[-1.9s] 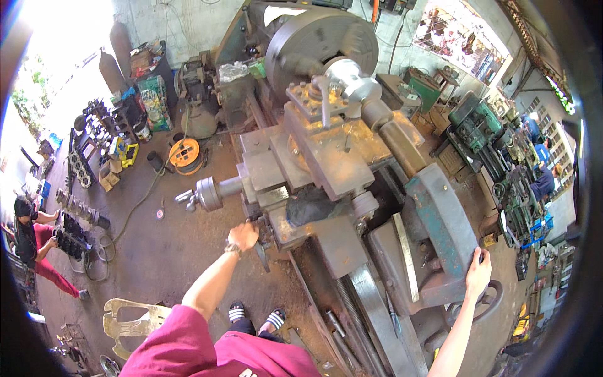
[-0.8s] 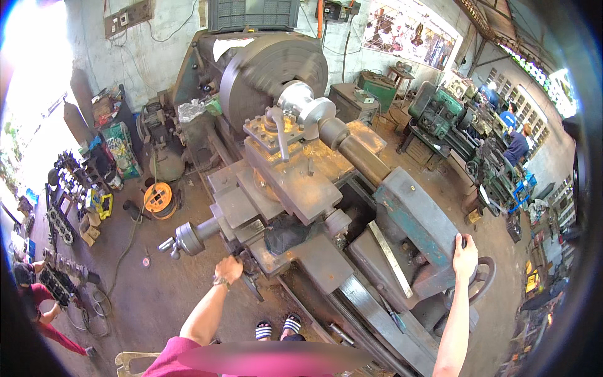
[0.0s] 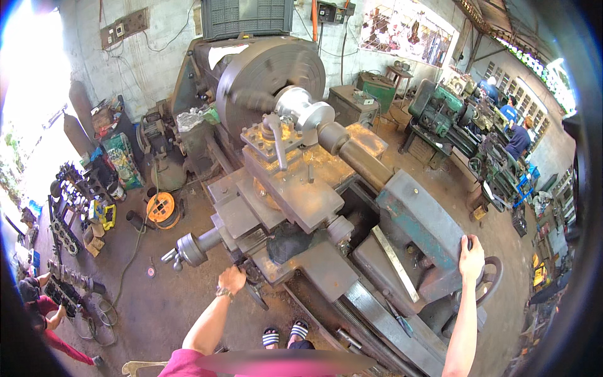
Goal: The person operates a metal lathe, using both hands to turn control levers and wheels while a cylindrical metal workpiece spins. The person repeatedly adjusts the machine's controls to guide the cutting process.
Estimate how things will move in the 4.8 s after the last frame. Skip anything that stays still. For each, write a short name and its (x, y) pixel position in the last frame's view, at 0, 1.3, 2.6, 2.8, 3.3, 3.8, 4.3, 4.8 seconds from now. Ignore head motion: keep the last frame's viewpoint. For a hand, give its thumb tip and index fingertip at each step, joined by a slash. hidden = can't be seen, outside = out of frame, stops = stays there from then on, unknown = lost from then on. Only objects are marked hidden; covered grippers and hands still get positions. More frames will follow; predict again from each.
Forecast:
left hand: (243, 271)/(235, 274) (241, 268)/(234, 272) (240, 266)/(232, 270) (240, 267)/(232, 272) (249, 281)/(236, 268) stops

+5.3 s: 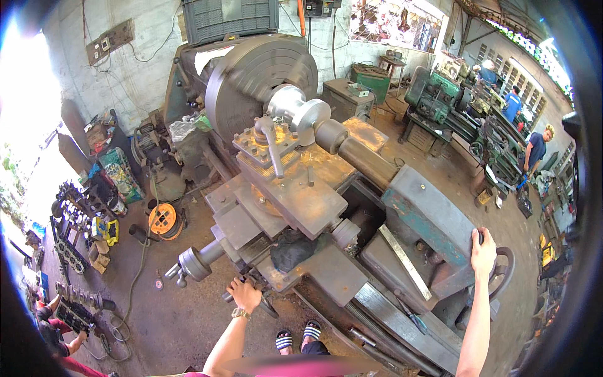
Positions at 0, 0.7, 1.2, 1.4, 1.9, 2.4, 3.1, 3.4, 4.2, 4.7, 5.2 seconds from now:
left hand: (255, 288)/(248, 283) (254, 285)/(248, 282) (255, 287)/(249, 283) (254, 283)/(248, 281) (254, 285)/(248, 281) (252, 283)/(245, 278) (209, 247)/(202, 251) stops
right hand: (478, 231)/(482, 231) (478, 231)/(482, 231) (478, 232)/(481, 231) (478, 232)/(481, 231) (478, 231)/(481, 231) (479, 231)/(481, 231) (293, 317)/(290, 313) (260, 311)/(266, 301) (260, 306)/(265, 303) (260, 302)/(264, 298) (260, 301)/(265, 299)

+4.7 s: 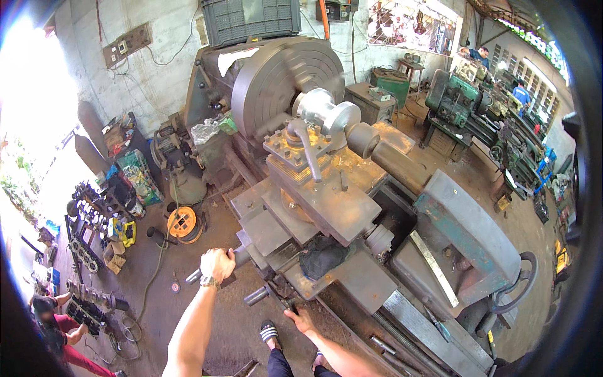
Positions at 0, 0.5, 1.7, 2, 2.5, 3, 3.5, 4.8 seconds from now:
right hand: (284, 310)/(287, 305) (283, 308)/(288, 306) (281, 308)/(288, 311) (285, 319)/(289, 303) (284, 320)/(294, 308) (285, 317)/(294, 310) (270, 295)/(282, 293) (269, 289)/(278, 295)

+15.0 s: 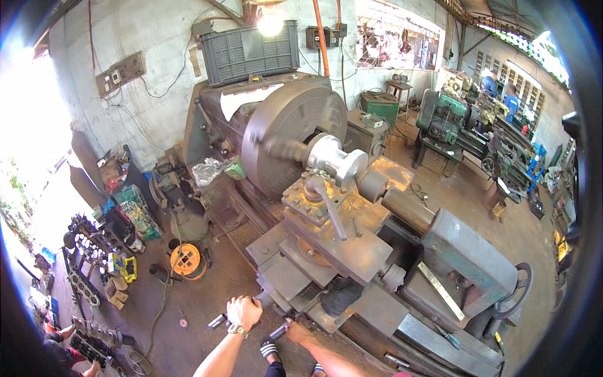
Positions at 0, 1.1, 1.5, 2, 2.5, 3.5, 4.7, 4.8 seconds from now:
dark metal carriage handwheel: (298, 328) (307, 338) (316, 342) (313, 344) (310, 343) (308, 346) (307, 339) (307, 338)
steel cross-slide crank with round dial: (240, 315) (248, 321) (252, 327) (247, 326) stops
left hand: (255, 301)/(249, 305) (229, 328)/(230, 313) (232, 318)/(234, 325) (234, 319)/(231, 326) unknown
right hand: (285, 327)/(288, 319) (332, 347)/(331, 350) (338, 350)/(330, 346) (332, 352)/(328, 353) (329, 353)/(324, 354) (321, 353)/(317, 352) (307, 347)/(318, 340) (308, 346)/(316, 340)

